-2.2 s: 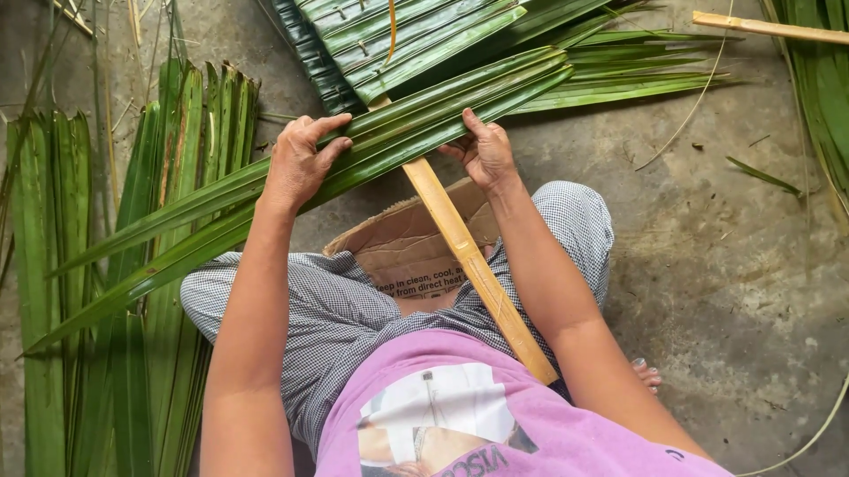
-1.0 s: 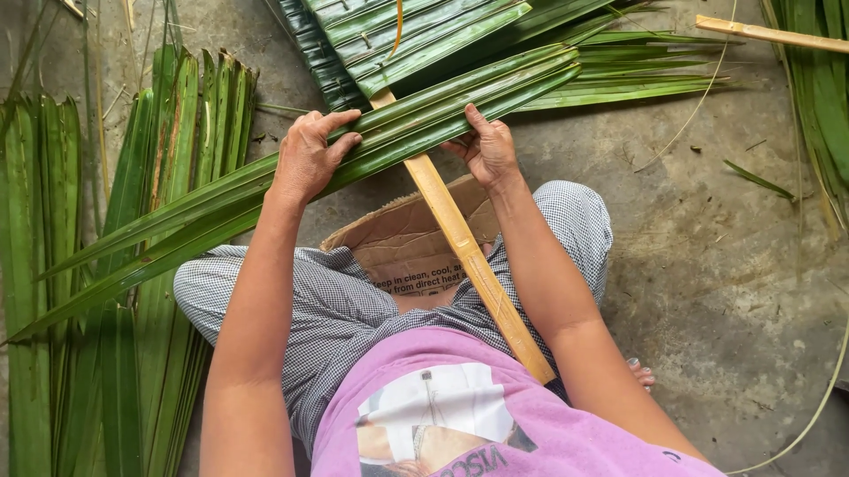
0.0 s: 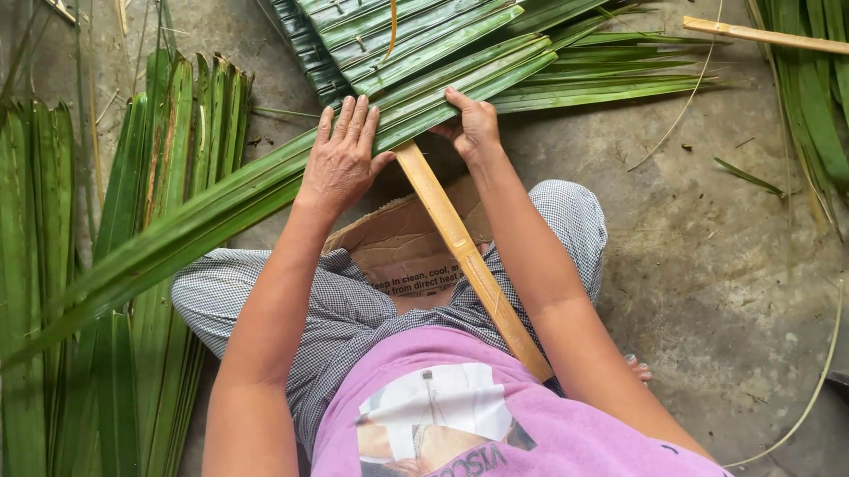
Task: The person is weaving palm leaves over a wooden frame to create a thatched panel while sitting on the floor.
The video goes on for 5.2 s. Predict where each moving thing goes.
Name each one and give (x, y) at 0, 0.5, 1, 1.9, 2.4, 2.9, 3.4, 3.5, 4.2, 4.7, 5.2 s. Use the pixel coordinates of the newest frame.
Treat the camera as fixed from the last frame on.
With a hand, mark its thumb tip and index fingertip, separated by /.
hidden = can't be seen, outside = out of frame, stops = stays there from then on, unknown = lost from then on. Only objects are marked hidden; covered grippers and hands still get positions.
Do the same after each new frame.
pair of long green palm leaves: (398, 115) (403, 112) (398, 113) (397, 119) (420, 113) (418, 107) (428, 105) (429, 102) (454, 88) (453, 83) (464, 90)
left hand: (397, 154)/(374, 106) (391, 155)/(368, 107) (390, 155)/(367, 108) (371, 127)/(355, 142) (396, 113)/(376, 137) (392, 106)/(381, 114) (394, 103)/(384, 107) (395, 104)/(384, 108) (381, 110)/(383, 106) stops
right hand: (449, 84)/(457, 93) (447, 87)/(442, 91) (426, 93)/(423, 101) (404, 94)/(421, 106) (406, 102)/(420, 112) (397, 99)/(412, 116) (419, 110)/(382, 153) (425, 105)/(384, 138) (514, 49)/(511, 45) (498, 80)/(534, 87) (476, 63)/(479, 72)

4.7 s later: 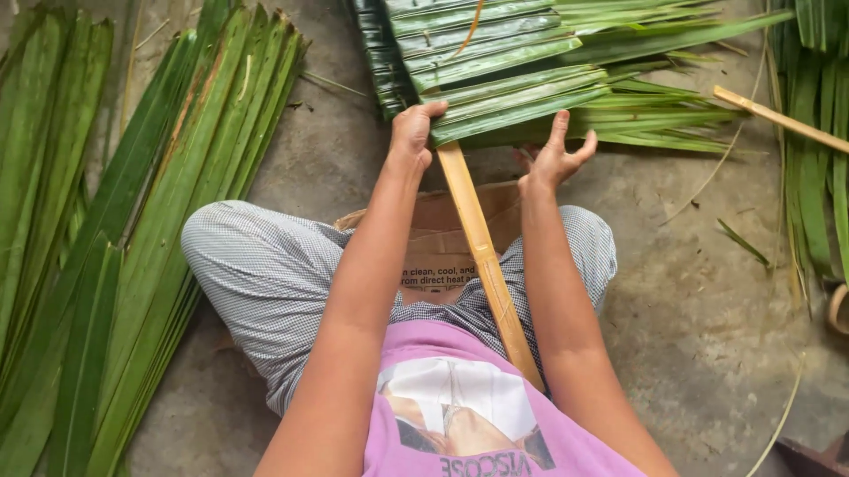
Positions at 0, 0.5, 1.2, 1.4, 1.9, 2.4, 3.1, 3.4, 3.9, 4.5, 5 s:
pair of long green palm leaves: (517, 103) (523, 112) (519, 113) (519, 115) (519, 106) (528, 94) (521, 128) (519, 127) (519, 114) (516, 108) (520, 102)
left hand: (440, 107)/(441, 107) (440, 112)/(440, 111) (438, 104)/(442, 101) (438, 105)/(443, 103) (436, 103)/(440, 102) (436, 104)/(441, 102) (424, 91)/(430, 119) (415, 92)/(433, 114) (416, 93)/(429, 95) (409, 88)/(425, 108) (419, 80)/(421, 111)
right hand: (567, 112)/(591, 128) (540, 91)/(537, 99) (533, 104)/(577, 130) (536, 102)/(535, 98) (536, 95)/(535, 92) (544, 86)/(545, 88) (533, 124)/(535, 122) (533, 124)/(536, 123) (535, 106)/(547, 116) (529, 101)/(531, 101) (535, 88)/(537, 86)

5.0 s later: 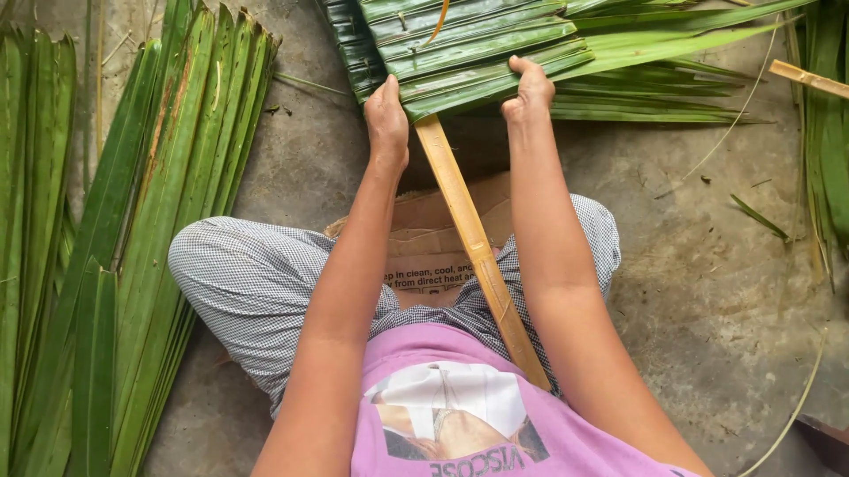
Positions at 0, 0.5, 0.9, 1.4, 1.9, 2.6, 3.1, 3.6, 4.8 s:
thatched leaf panel on a bamboo slat: (451, 36) (451, 36) (464, 30) (463, 29) (459, 30) (462, 27) (472, 31) (477, 37) (483, 46)
thin yellowish stitching strip: (443, 17) (443, 17) (443, 17) (443, 17) (443, 17) (443, 17) (443, 17) hidden (418, 36)
left hand: (392, 70)/(398, 103) (400, 67)/(400, 102) (424, 62)/(418, 73) (423, 59)/(419, 67) (420, 58)/(418, 66) (388, 47)/(376, 57) outside unknown
right hand: (520, 61)/(522, 58) (523, 50)/(523, 49) (521, 45)/(523, 47) (515, 41)/(518, 51) (449, 64)/(449, 69) (449, 69)/(452, 65) (450, 78)/(454, 74) (442, 71)/(459, 93) (455, 82)/(457, 83)

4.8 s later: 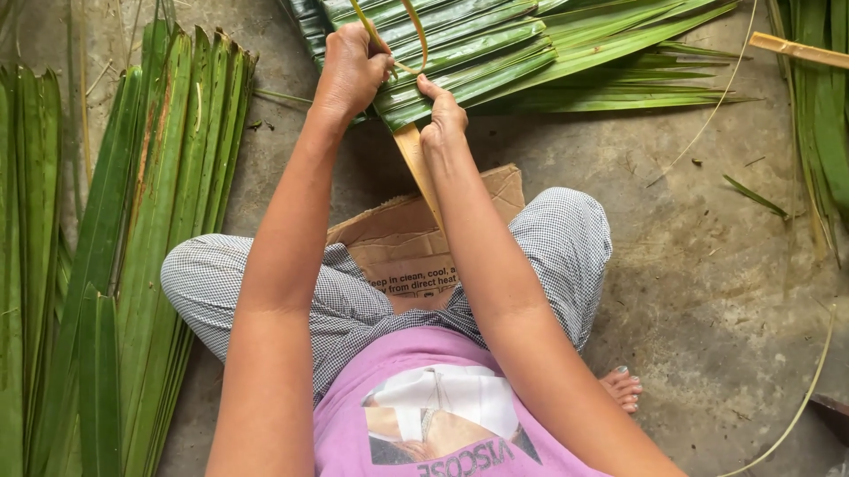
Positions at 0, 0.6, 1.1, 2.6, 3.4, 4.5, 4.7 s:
thatched leaf panel on a bamboo slat: (435, 42) (433, 44) (433, 44) (449, 49) (447, 51) stops
thin yellowish stitching strip: (378, 37) (385, 35) (385, 36) (410, 45) stops
left hand: (384, 61)/(386, 61) (389, 68)/(391, 67) (392, 59)/(381, 65) (372, 150)/(382, 130) (426, 135)/(415, 113) (426, 132)/(416, 113) (415, 132)/(414, 115)
right hand: (423, 80)/(425, 80) (420, 83)/(422, 77) (423, 82)/(424, 72) (441, 75)/(442, 75) (437, 81)/(439, 80) (440, 88)/(443, 89) (440, 91)/(442, 90)

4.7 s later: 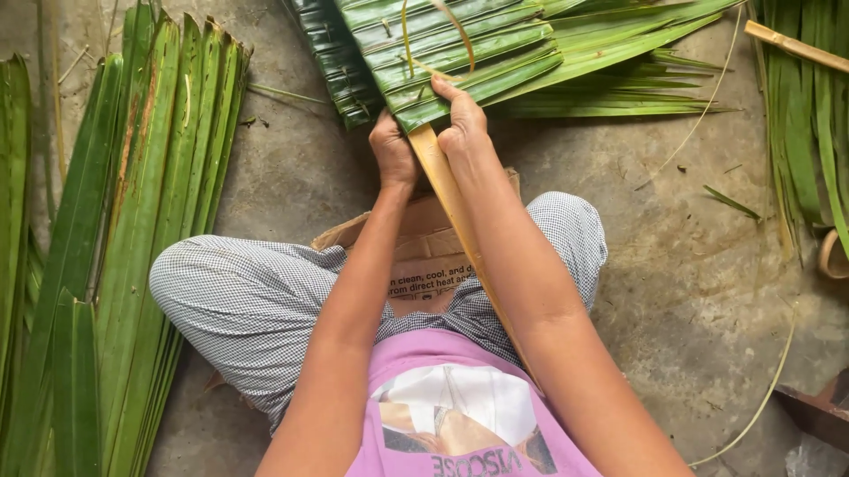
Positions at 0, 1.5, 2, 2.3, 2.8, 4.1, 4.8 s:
thin yellowish stitching strip: (405, 33) hidden (388, 44) (384, 42) (388, 46) (433, 36) (463, 48)
right hand: (438, 79)/(439, 77) (435, 77)/(442, 92) (432, 87)/(434, 87) (430, 88)/(432, 88) (428, 82)/(432, 87) (422, 112)/(418, 86) (429, 70)/(442, 91)

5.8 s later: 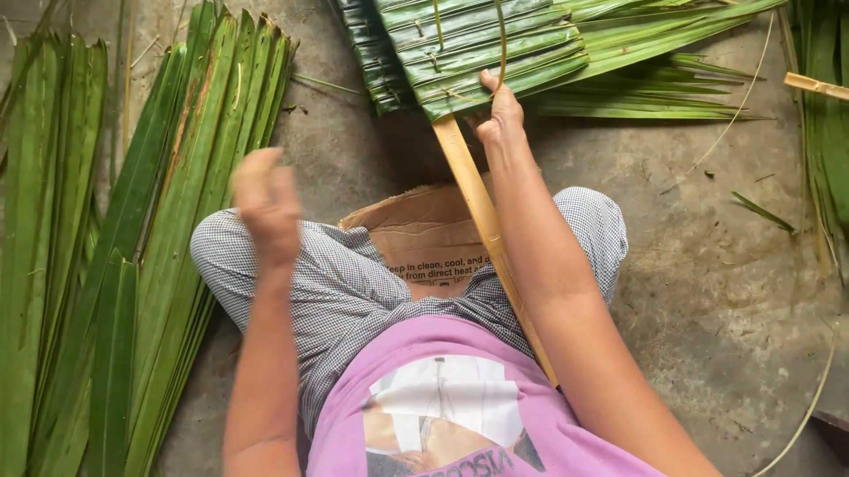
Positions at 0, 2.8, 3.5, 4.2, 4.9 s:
single long green palm leaf: hidden (50, 237) (116, 239) (134, 251) (105, 277)
left hand: (282, 174)/(276, 151) outside (170, 107)/(149, 78) (169, 126)/(174, 118) (190, 194)/(142, 195)
right hand: (487, 72)/(485, 75) (562, 122)/(548, 118) stops

